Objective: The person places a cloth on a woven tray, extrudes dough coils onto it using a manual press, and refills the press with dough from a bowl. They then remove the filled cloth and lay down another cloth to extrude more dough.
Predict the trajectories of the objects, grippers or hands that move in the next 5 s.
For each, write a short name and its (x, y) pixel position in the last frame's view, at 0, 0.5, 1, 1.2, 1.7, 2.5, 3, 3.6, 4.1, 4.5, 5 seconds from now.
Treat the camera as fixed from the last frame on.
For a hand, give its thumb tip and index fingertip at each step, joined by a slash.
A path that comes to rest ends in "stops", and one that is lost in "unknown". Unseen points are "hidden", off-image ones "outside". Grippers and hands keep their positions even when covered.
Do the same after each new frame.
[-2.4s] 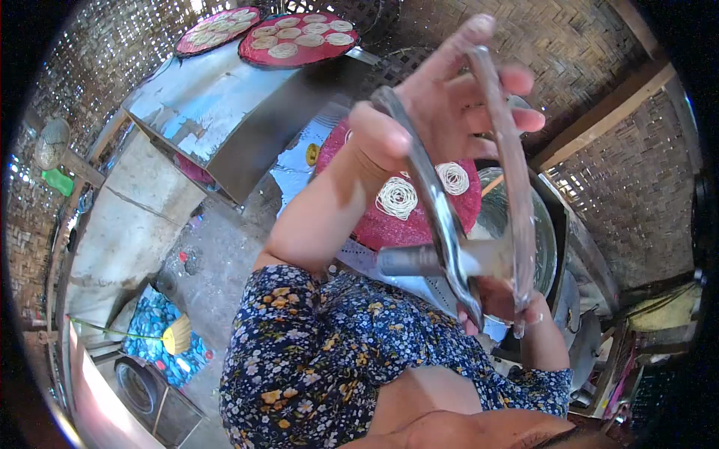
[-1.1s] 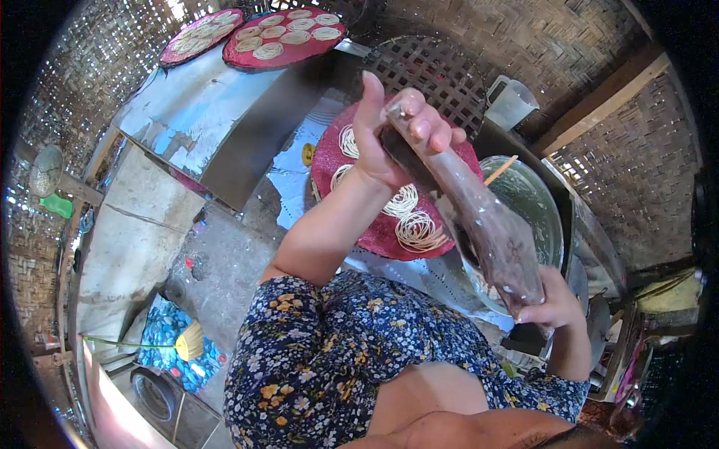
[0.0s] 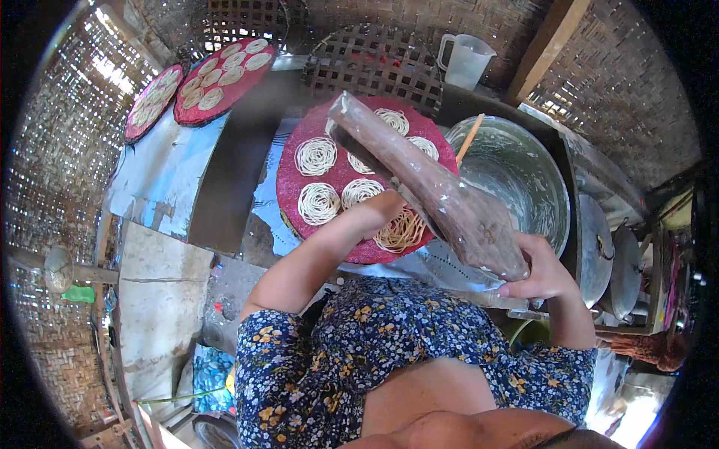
metal dough press barrel with handles: (410, 202) (455, 182) (435, 194) (439, 185) (431, 172) (424, 184) (422, 154) (423, 162) (420, 138) (446, 135) (501, 163)
wooden dough press plunger: (461, 213) (493, 189) (474, 174) (466, 165) (465, 165) (464, 186) (476, 183) (470, 180) (467, 165) (478, 152) (524, 171)
left hand: (421, 190)/(429, 192) (397, 226)/(398, 200) (294, 39)/(373, 20) (323, 57)/(375, 46) (347, 57)/(352, 33) (348, 72)/(359, 39) (385, 76)/(447, 79) (356, 55)/(409, 44) (437, 139)/(442, 138) (422, 144)/(421, 153) (411, 208)/(406, 179)
right hand: (501, 297)/(491, 240) (514, 278)/(504, 233) (520, 235)/(488, 238) (502, 206)/(486, 226) (500, 220)/(494, 208) (505, 252)/(496, 215) (512, 248)/(511, 221) (499, 240)/(499, 211) (493, 225)/(493, 195) (496, 211)/(494, 194) (530, 232)/(521, 220)

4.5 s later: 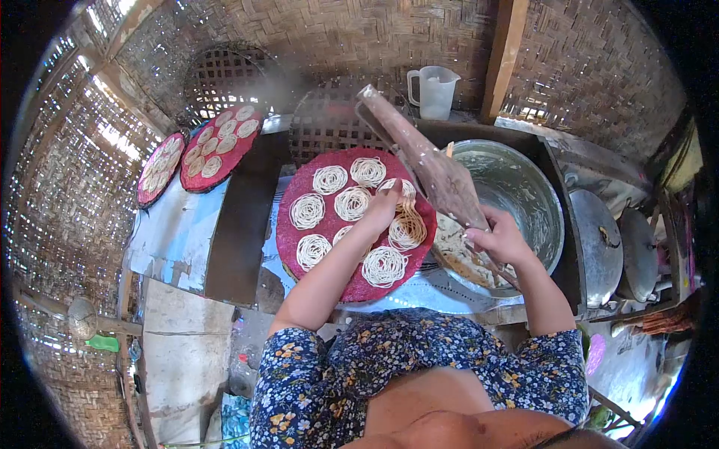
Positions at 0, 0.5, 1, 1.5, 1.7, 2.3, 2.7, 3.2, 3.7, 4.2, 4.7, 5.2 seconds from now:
metal dough press barrel with handles: (410, 174) (466, 187) (476, 248) (484, 289) (456, 320) (421, 307) (410, 293) stops
wooden dough press plunger: (445, 182) (492, 189) (500, 254) (507, 293) (482, 321) (412, 318) (404, 308) stops
left hand: (396, 185)/(400, 193) (393, 245)/(385, 219) (375, 225)/(395, 209) (363, 221)/(375, 201) (312, 224)/(302, 203) (277, 229)/(261, 220) (282, 229)/(262, 217) (275, 229)/(252, 215) (280, 246)/(254, 233) (277, 252)/(250, 241) (254, 292)/(253, 291) (246, 318)/(236, 322)
right hand: (465, 234)/(465, 218) (501, 246)/(495, 236) (498, 319)/(496, 298) (505, 352)/(503, 331) (502, 359)/(498, 339) (460, 327)/(455, 306) (443, 315)/(442, 288) (441, 318)/(443, 290) (443, 315)/(444, 289) (448, 307)/(441, 288) (438, 302)/(434, 290) (411, 312)/(407, 304)

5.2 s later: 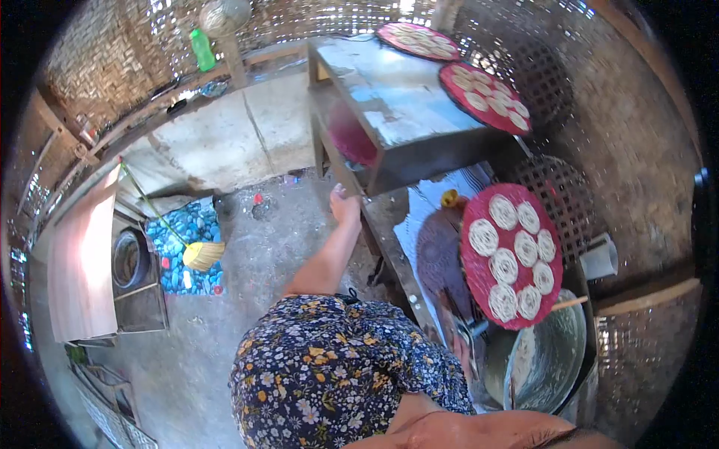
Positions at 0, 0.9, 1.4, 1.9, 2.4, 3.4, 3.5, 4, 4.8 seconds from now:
round red mesh cloth: (353, 135) (359, 128) (350, 118) (357, 125) (357, 124) (356, 115) (360, 125) (333, 124) (270, 131)
left hand: (356, 197)/(341, 187) (356, 152)/(348, 154) (361, 92)/(361, 93) (369, 143)/(370, 131) (370, 99)/(373, 94) (385, 115)/(391, 110) (377, 97)/(383, 93) (309, 124)/(307, 125) (251, 115)/(252, 108)
right hand: (451, 345)/(453, 337) (382, 132)/(394, 109) (379, 136)/(389, 117) unknown

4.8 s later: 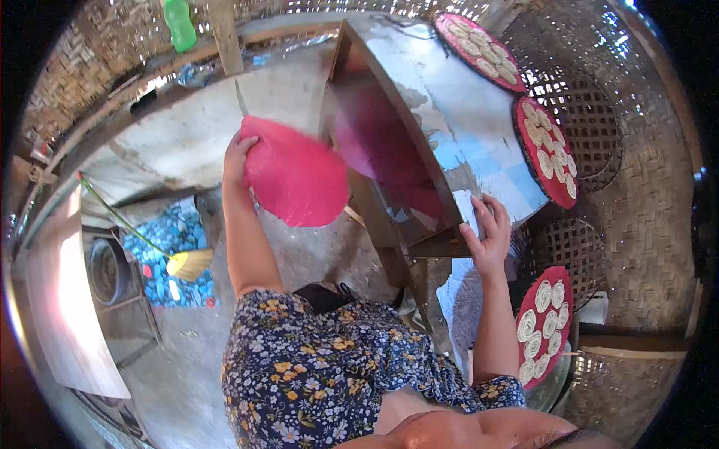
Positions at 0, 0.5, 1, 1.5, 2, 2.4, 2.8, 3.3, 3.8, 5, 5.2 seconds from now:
metal dough press barrel with handles: hidden hidden hidden hidden hidden hidden (472, 361) (471, 393) (554, 351) (571, 308) (570, 311)
wooden dough press plunger: hidden hidden hidden hidden hidden hidden (463, 363) (473, 410) (563, 358) (579, 320) (578, 320)
round red mesh cloth: (294, 174) (447, 172) (544, 303) (528, 312) (532, 316) (542, 326) (537, 321) (561, 325) stops
left hand: (258, 138)/(257, 123) (493, 211)/(467, 156) (505, 246)/(498, 204) (506, 267)/(509, 234) (508, 269)/(514, 238) (508, 267)/(512, 237) (519, 265)/(522, 236) (553, 268)/(553, 246) (604, 250)/(615, 279) (602, 210)/(615, 234) (609, 207)/(618, 234)
right hand: (464, 228)/(477, 203) (451, 265)/(501, 233) (594, 313)/(605, 299) (550, 339)/(563, 327) (553, 333)/(569, 323) (538, 374)/(542, 370) (458, 386)/(482, 373) (463, 439)/(471, 427) (549, 388)/(527, 376) (564, 353)/(561, 340) (560, 352)/(557, 336)

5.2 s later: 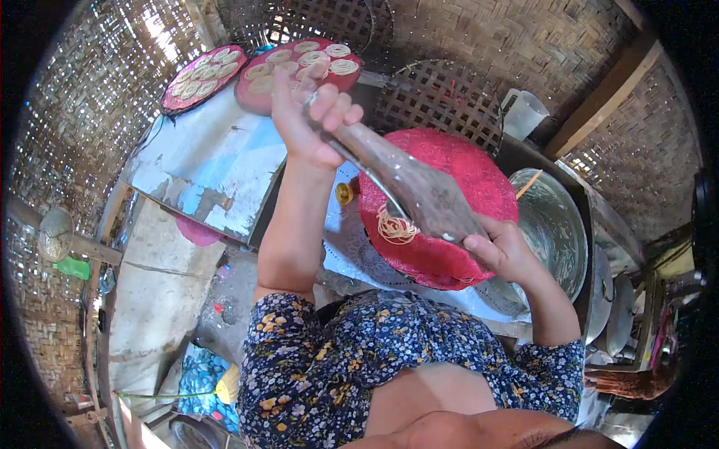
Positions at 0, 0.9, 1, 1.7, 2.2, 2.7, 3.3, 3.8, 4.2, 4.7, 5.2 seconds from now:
metal dough press barrel with handles: (391, 200) (418, 191) (419, 191) (465, 178) (436, 165) (524, 228) (499, 222) (544, 252) (546, 249) (574, 207) (505, 156)
wooden dough press plunger: (425, 193) (452, 195) (453, 195) (489, 180) (467, 163) (566, 281) (606, 314) (602, 318) (607, 305) (615, 244) (544, 218)
dark wooden spatula: (554, 293) (554, 293) (554, 293) (554, 293) (554, 293) hidden hidden hidden hidden hidden (523, 275)
left hand: (276, 70)/(326, 62) (420, 175)/(426, 180) (418, 178)/(425, 183) (385, 228)/(385, 198) (468, 181)/(462, 150) (503, 239)/(504, 227) (507, 239)/(511, 214) (537, 251)/(548, 245) (528, 253)/(540, 244) (582, 230)/(593, 191) (507, 160)/(518, 138)
right hand: (466, 242)/(460, 219) (481, 244)/(482, 232) (479, 243)/(481, 229) (505, 229)/(501, 220) (489, 224)/(477, 209) (546, 279)/(585, 247) (638, 300)/(657, 278) (629, 286)/(640, 263) (635, 271)/(647, 262) (626, 286)/(629, 272) (544, 293)/(544, 286)

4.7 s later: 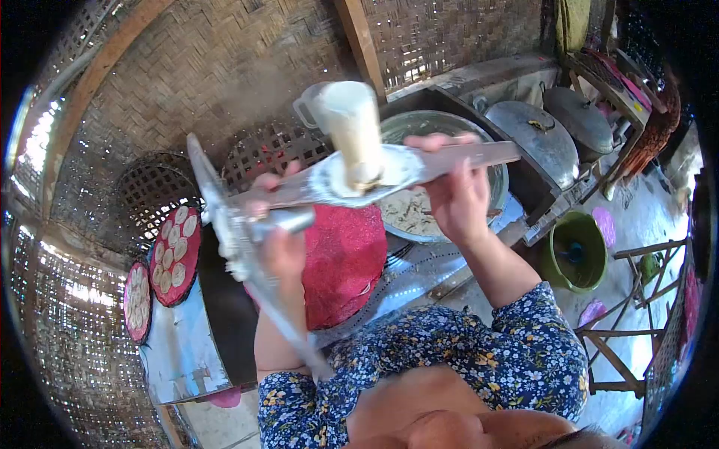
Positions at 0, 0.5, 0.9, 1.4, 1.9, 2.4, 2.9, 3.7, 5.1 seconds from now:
metal dough press barrel with handles: (242, 241) (215, 249) (211, 264) (211, 277) (309, 248) (368, 267) (378, 244) (388, 236) (340, 208)
wooden dough press plunger: (362, 168) (319, 217) (303, 245) (302, 257) (359, 269) (403, 293) (411, 286) (416, 284) (386, 250)
dark wooden spatula: hidden (448, 209) (492, 201) (482, 215) (472, 176) (461, 209) (453, 238) (459, 212) (435, 161)
left hand: (284, 231)/(267, 188) (213, 255)/(223, 215) (217, 273)/(224, 237) (225, 285)/(226, 246) (316, 247)/(316, 223) (386, 272)/(380, 237) (384, 245)/(381, 226) (399, 240)/(393, 221) (344, 200)/(354, 191)
right hand: (461, 157)/(457, 135) (467, 212)/(463, 205) (496, 201)/(505, 197) (476, 218)/(490, 214) (500, 197)/(487, 191) (507, 231)/(491, 192) (411, 297)/(391, 283) (422, 263)/(417, 257) (467, 196)/(475, 168)

